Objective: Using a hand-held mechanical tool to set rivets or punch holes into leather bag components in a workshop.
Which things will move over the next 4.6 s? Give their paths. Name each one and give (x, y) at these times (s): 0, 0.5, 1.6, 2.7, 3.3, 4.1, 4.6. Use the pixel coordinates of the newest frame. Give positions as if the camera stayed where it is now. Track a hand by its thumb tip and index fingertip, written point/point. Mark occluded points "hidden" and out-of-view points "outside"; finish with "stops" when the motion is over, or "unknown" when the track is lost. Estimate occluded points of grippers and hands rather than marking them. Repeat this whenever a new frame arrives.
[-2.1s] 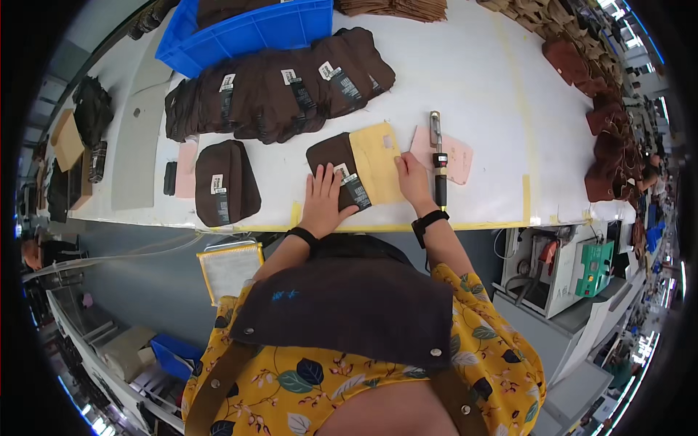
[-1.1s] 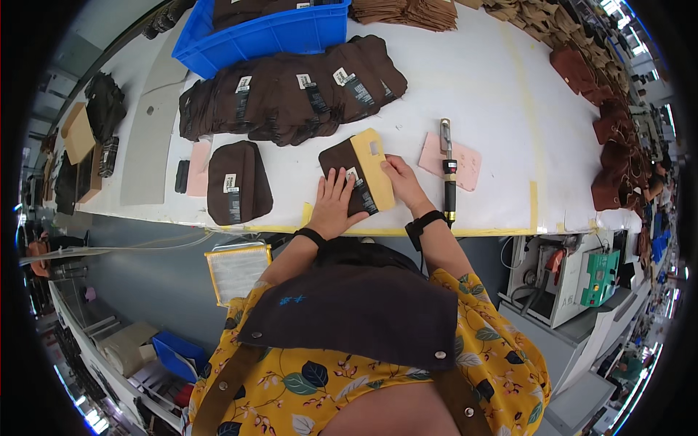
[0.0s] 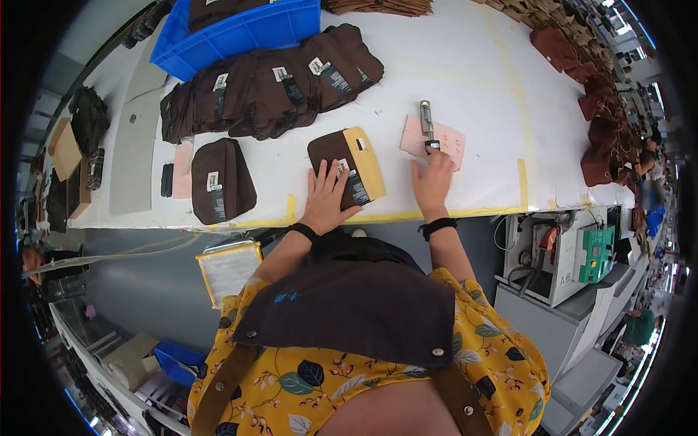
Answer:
black-handled metal hand tool: (431, 144) (371, 177) (376, 200) (389, 226) (376, 186) (377, 199) (379, 200)
left hand: (359, 208)/(345, 171) (356, 211)/(359, 206) stops
right hand: (409, 162)/(423, 145) (380, 203)/(389, 193) (377, 225)/(391, 226) (394, 249)/(408, 247) (381, 214)/(396, 214) (380, 221)/(395, 220) (379, 223)/(394, 223)

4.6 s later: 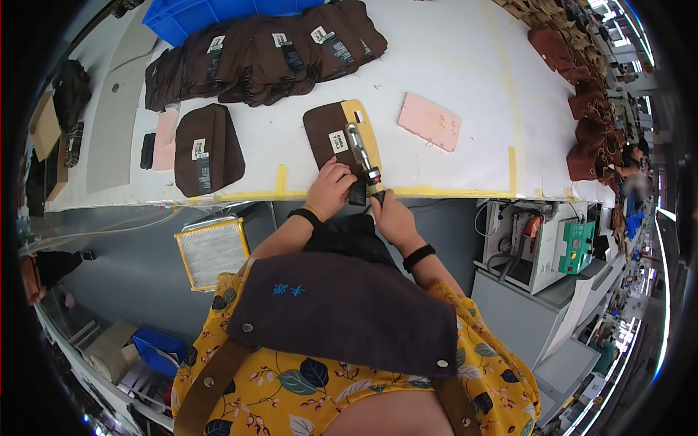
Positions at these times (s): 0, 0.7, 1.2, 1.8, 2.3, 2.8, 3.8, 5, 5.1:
black-handled metal hand tool: (372, 175) (369, 169) (369, 169) (382, 196) (380, 197) (365, 142) (377, 176) (362, 138) (366, 153)
right hand: (372, 199)/(386, 200) (370, 196)/(385, 197) (370, 193)/(386, 195) (388, 219)/(402, 218) (382, 221)/(397, 223) (372, 164)/(387, 167) (386, 193)/(399, 196) (368, 164)/(384, 169) (373, 178)/(389, 181)

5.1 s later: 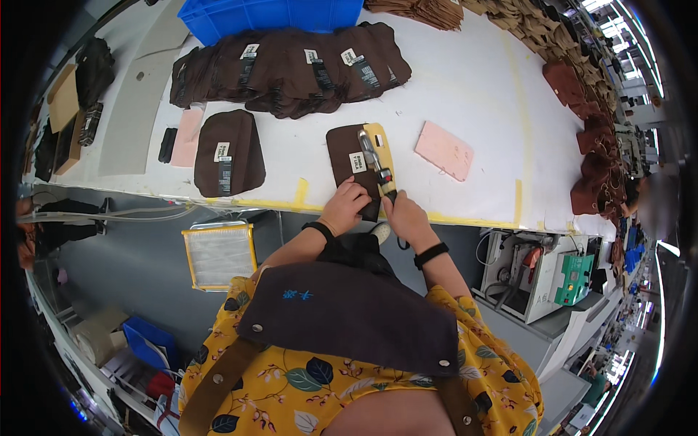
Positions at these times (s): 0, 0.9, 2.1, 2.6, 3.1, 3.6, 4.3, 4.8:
yellow cardboard template: (383, 150) (383, 150) (383, 150) (376, 153) (357, 164) stops
black-handled metal hand tool: (383, 175) (378, 158) (446, 157) stops
brown fabric pocket with labels: (352, 167) (353, 166) (357, 157) (346, 158) (264, 148) (234, 152) (226, 154) (226, 154)
left hand: (358, 213)/(369, 202) (359, 211)/(369, 203) (363, 179)/(358, 165) (335, 165)/(326, 160) (265, 155)/(259, 156) (216, 156)/(208, 151) (315, 92)/(317, 85) (311, 89)/(313, 86)
right hand: (386, 199)/(400, 203) (379, 182)/(393, 188) (400, 160)/(402, 156) (388, 159)/(387, 163) (379, 167)/(379, 173) stops

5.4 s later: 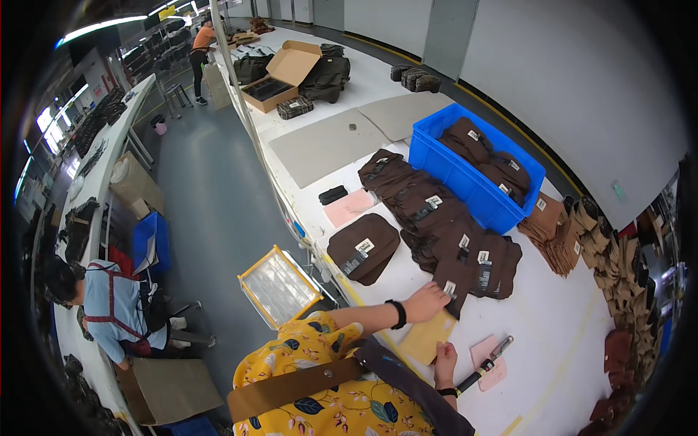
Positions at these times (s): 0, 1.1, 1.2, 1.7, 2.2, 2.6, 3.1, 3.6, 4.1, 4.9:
yellow cardboard template: (426, 338) (462, 325) (455, 327) (445, 336) (442, 331) (439, 330) (444, 334) (458, 329) stops
black-handled metal hand tool: (485, 366) (485, 366) (485, 366) (485, 366) (485, 366) (485, 366) (486, 364) (445, 339) (445, 338) (441, 344)
brown fabric pocket with labels: (453, 287) (423, 325) (422, 325) (418, 324) (418, 323) (418, 322) (423, 322) stops
left hand: (438, 307)/(444, 301) (415, 341)/(426, 314) stops
right hand: (439, 343)/(437, 348) (467, 336)/(466, 339) (465, 337)/(464, 340) (453, 345)/(450, 344) (451, 339)/(450, 337) (441, 342)/(450, 332) (471, 373)/(485, 372) (433, 353)/(443, 354) (433, 349)/(440, 357) (428, 356)/(435, 364)

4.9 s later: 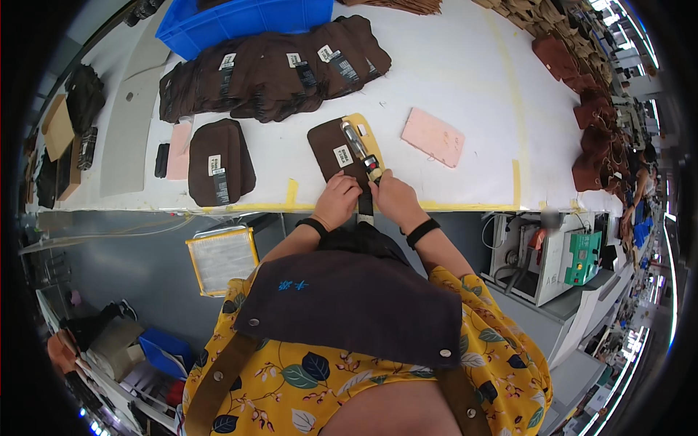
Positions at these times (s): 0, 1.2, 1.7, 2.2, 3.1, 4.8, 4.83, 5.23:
black-handled metal hand tool: (370, 162) (372, 175) (385, 205) (364, 160) (390, 218) (370, 170) stops
right hand: (371, 182)/(386, 181) (373, 195)/(389, 194) (386, 226)/(402, 224) (369, 184)/(383, 182) (395, 242)/(409, 243) (374, 193)/(388, 195) stops

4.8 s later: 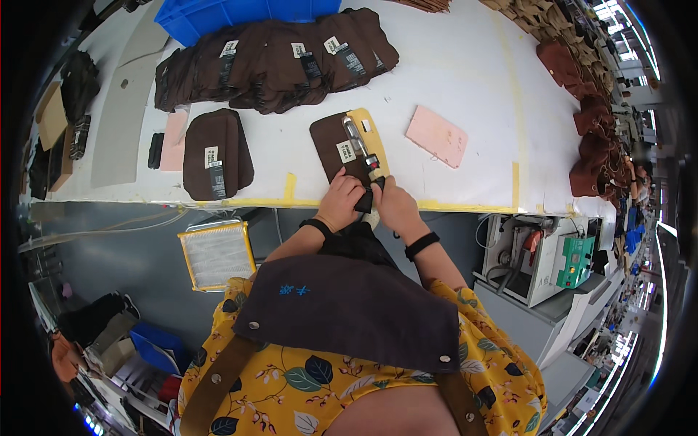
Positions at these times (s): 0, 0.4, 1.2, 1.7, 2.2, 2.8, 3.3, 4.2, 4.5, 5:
yellow cardboard template: (372, 142) (372, 142) (372, 142) (372, 142) (372, 142) (372, 142) (372, 142) (372, 142) (372, 142) (349, 164)
black-handled metal hand tool: (371, 162) (371, 163) (389, 207) (371, 159) (385, 198) (386, 200) (370, 157) (440, 152) (433, 149) (433, 149)
brown fabric pocket with labels: (338, 155) (338, 156) (337, 154) (337, 155) (337, 155) (336, 155) (337, 155) (344, 153) (342, 154) (314, 174)
left hand: (355, 204)/(362, 192) (354, 206)/(362, 194) (355, 204)/(362, 194) (354, 205)/(362, 192) (355, 205)/(362, 193) (355, 205)/(362, 193) (354, 205)/(362, 193) (350, 172)/(346, 157) (347, 174)/(344, 162) (298, 163)/(296, 163)
right hand: (374, 187)/(388, 189) (374, 186)/(388, 189) (394, 231)/(407, 233) (378, 183)/(392, 186) (391, 222)/(405, 225) (391, 222)/(404, 223) (374, 182)/(387, 185) (434, 174)/(441, 175) (384, 159)/(391, 150) (359, 170)/(358, 175)

